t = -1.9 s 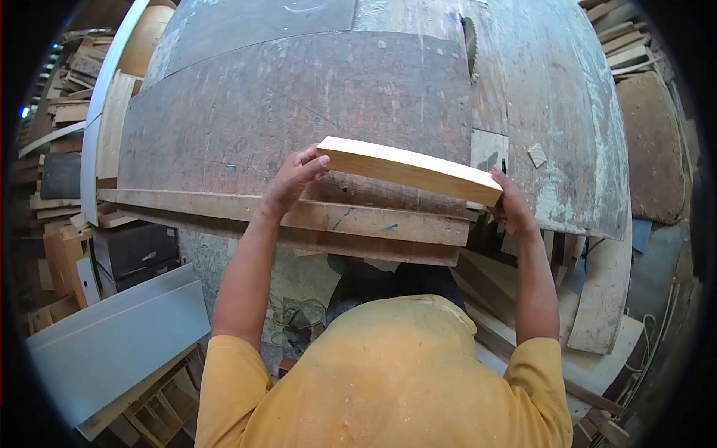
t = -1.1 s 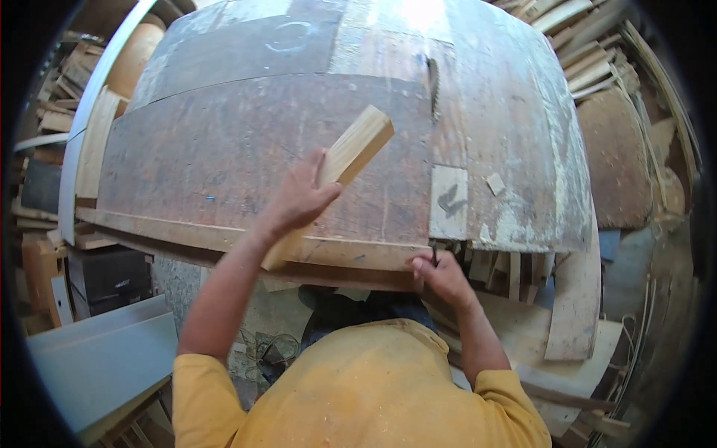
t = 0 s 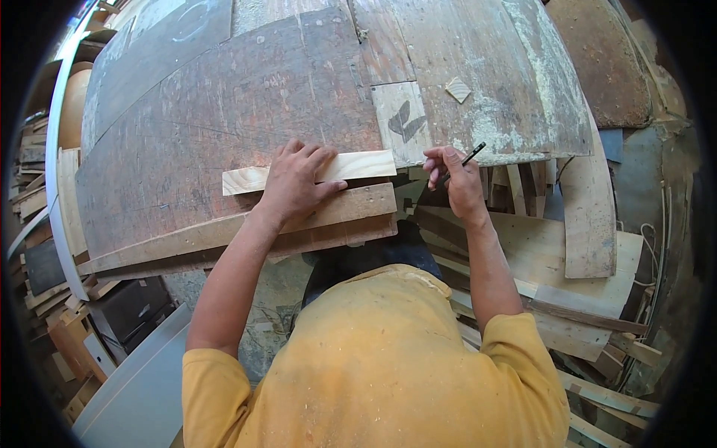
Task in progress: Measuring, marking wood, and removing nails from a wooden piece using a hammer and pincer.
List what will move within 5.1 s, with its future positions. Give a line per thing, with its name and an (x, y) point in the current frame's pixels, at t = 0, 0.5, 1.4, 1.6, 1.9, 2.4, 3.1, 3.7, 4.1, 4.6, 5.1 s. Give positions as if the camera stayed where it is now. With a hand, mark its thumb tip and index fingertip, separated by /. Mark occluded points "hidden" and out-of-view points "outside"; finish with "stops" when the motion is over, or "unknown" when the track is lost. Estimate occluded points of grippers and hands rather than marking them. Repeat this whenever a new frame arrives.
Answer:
short pale wood block: (309, 171) (308, 174) (309, 170) (314, 170) (314, 168) (314, 165) (309, 173) (309, 168) (299, 173) (299, 173) (295, 156)
dark pencil: (464, 161) (424, 162) (421, 157) (412, 150) (401, 142) (398, 130) (411, 145) (413, 146) (312, 183) (309, 191) (320, 164)
left hand: (342, 185)/(333, 153) (327, 187)/(305, 155) (257, 187)/(239, 168) (260, 191)/(241, 168) (254, 192)/(237, 171) (250, 186)/(234, 168) (247, 183)/(237, 168) (241, 180)/(237, 161) (267, 238)/(254, 166) (271, 225)/(250, 163) (263, 201)/(255, 188)
right hand: (450, 146)/(428, 155) (407, 163)/(395, 177) (401, 162)/(393, 151) (396, 157)/(387, 149) (389, 150)/(387, 161) (385, 142)/(396, 159) (394, 151)/(399, 164) (398, 154)/(403, 159) (326, 212)/(307, 153) (336, 223)/(303, 158) (317, 173)/(320, 147)

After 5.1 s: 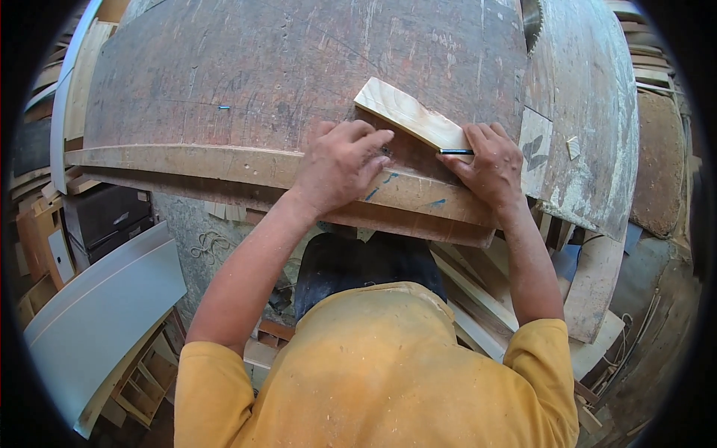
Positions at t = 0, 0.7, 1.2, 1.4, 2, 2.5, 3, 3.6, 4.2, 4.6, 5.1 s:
short pale wood block: (431, 128) (429, 131) (437, 151) (447, 152) (439, 142) (439, 148) (438, 155) (454, 157) (452, 144) stops
dark pencil: (456, 151) (453, 153) (529, 153) (526, 168) (524, 155) (516, 157) (516, 160) (487, 245) (415, 278) stops
left hand: (384, 160)/(382, 141) (374, 155)/(377, 135) (361, 141)/(368, 101) (361, 141)/(369, 105) (342, 126)/(343, 93) (342, 135)/(340, 99) (339, 140)/(336, 103) (434, 175)/(452, 136) (440, 157)/(443, 124) stops
right hand: (448, 157)/(466, 135) (445, 160)/(463, 139) (522, 153)/(523, 158) (516, 168)/(509, 182) (517, 157)/(506, 174) (513, 160)/(500, 170) (514, 163)/(501, 173) (478, 238)/(467, 243) (409, 274)/(403, 279) stops

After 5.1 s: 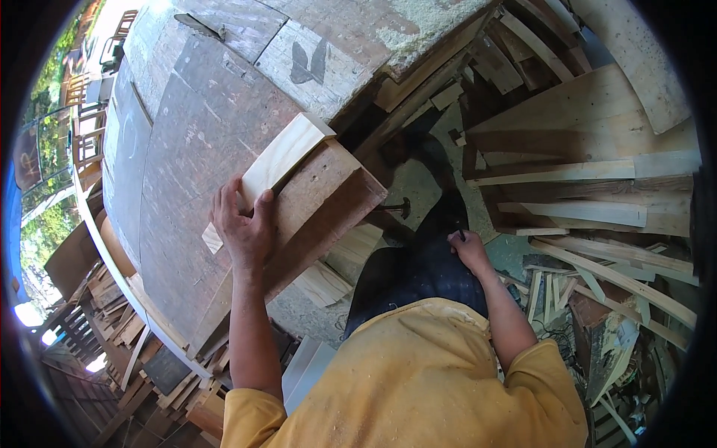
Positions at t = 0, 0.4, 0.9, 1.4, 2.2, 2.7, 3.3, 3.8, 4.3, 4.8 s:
short pale wood block: (270, 168) (268, 174) (255, 186) (261, 191) (251, 195) (257, 192) (264, 183) (262, 177) (262, 171) (262, 165)
dark pencil: (462, 234) (464, 231) (463, 223) (218, 221) (177, 206) (186, 227) (415, 96) (441, 139) (475, 249) (474, 246)
left hand: (268, 192)/(240, 179) (272, 190)/(242, 176) (311, 225)/(244, 176) (304, 211)/(255, 176) (307, 219)/(250, 176) (312, 221)/(259, 175) (305, 227)/(248, 181) (294, 223)/(243, 180) unknown
right hand: (451, 237)/(452, 244) (454, 234)/(455, 241) (445, 222)/(447, 218) (217, 225)/(223, 214) (180, 216)/(183, 211) (184, 236)/(188, 226) (386, 104)/(389, 105) (421, 151)/(417, 154) (464, 252)/(460, 254) (464, 251)/(460, 253)

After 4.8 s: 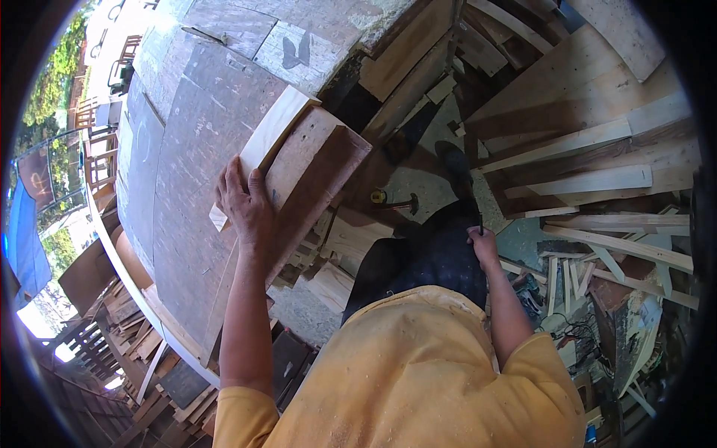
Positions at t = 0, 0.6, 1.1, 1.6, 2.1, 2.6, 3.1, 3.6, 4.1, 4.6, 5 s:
short pale wood block: (262, 146) (263, 147) (264, 145) (265, 162) (261, 153) (261, 158) (255, 166) (269, 176) (264, 181) (214, 119) (201, 107)
dark pencil: (481, 225) (480, 222) (498, 185) (354, 85) (324, 61) (336, 62) (518, 9) outside outside outside outside
plywood saw sled with wooden fence: (210, 174) (210, 174) (210, 174) (210, 174) (210, 174) (210, 174) (210, 174) (210, 174) (197, 192) (178, 167) (169, 161)
left hand: (254, 171)/(234, 159) (256, 171)/(235, 159) (260, 169)/(239, 155) (277, 172)/(252, 160) (267, 158)/(244, 149) (278, 169)/(242, 154) (295, 211)/(231, 169) (310, 212)/(240, 172) (308, 205)/(245, 165) (252, 140)/(202, 116) (236, 125)/(190, 104)
right hand: (471, 231)/(467, 234) (471, 228)/(469, 232) (486, 193)/(482, 197) (344, 92)/(348, 89) (310, 79)/(333, 82) (323, 74)/(340, 85) (500, 9)/(498, 12) outside (492, 44)/(490, 38) outside outside

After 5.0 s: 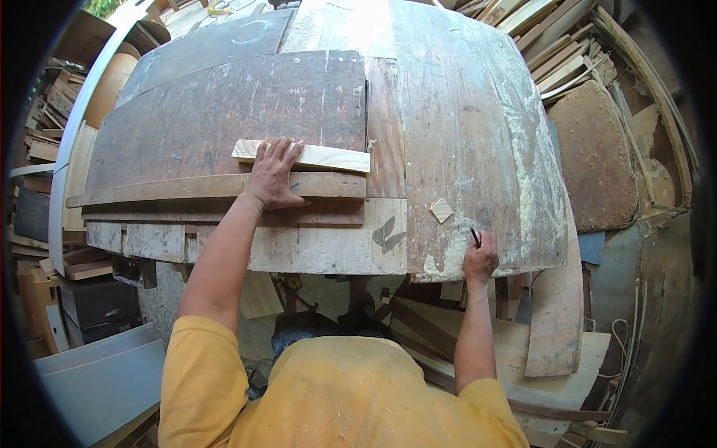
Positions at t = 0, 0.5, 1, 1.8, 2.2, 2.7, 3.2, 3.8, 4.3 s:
short pale wood block: (303, 156) (304, 147) (305, 139) (304, 128) (303, 127) (303, 119) (301, 133) (271, 215) (251, 229)
plywood saw sled with wooden fence: (232, 132) (233, 126) (235, 120) (241, 110) (242, 106) (242, 105) (243, 122) (262, 174) (268, 170)
right hand: (478, 239)/(480, 235) (478, 239)/(479, 236) (479, 240)/(480, 236) (479, 239)/(480, 236) (480, 239)/(480, 238) (480, 237)/(481, 235) (480, 236)/(482, 233) (504, 276)/(503, 270) (481, 263)/(478, 258)

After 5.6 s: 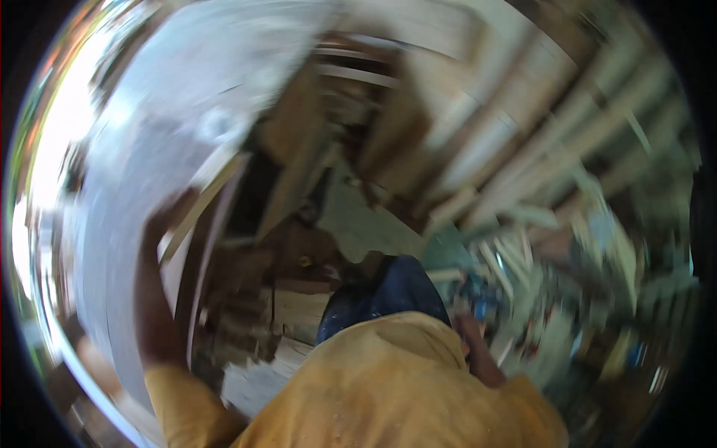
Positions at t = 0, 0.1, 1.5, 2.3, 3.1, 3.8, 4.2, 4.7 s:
short pale wood block: (202, 202) (211, 219) (503, 288) stops
dark pencil: hidden (459, 305) (378, 406) (325, 404) hidden hidden hidden hidden
left hand: (193, 189)/(192, 207) (217, 225)/(208, 233) (496, 254)/(496, 247) (454, 278)/(454, 277) (457, 397)/(457, 393) (413, 403)/(410, 402) (477, 420)/(472, 418) (448, 433)/(445, 432)
right hand: (453, 320)/(454, 319) (450, 315)/(446, 317) (379, 397)/(373, 393) (325, 398)/(328, 395) outside/(356, 447) outside outside outside/(489, 446)

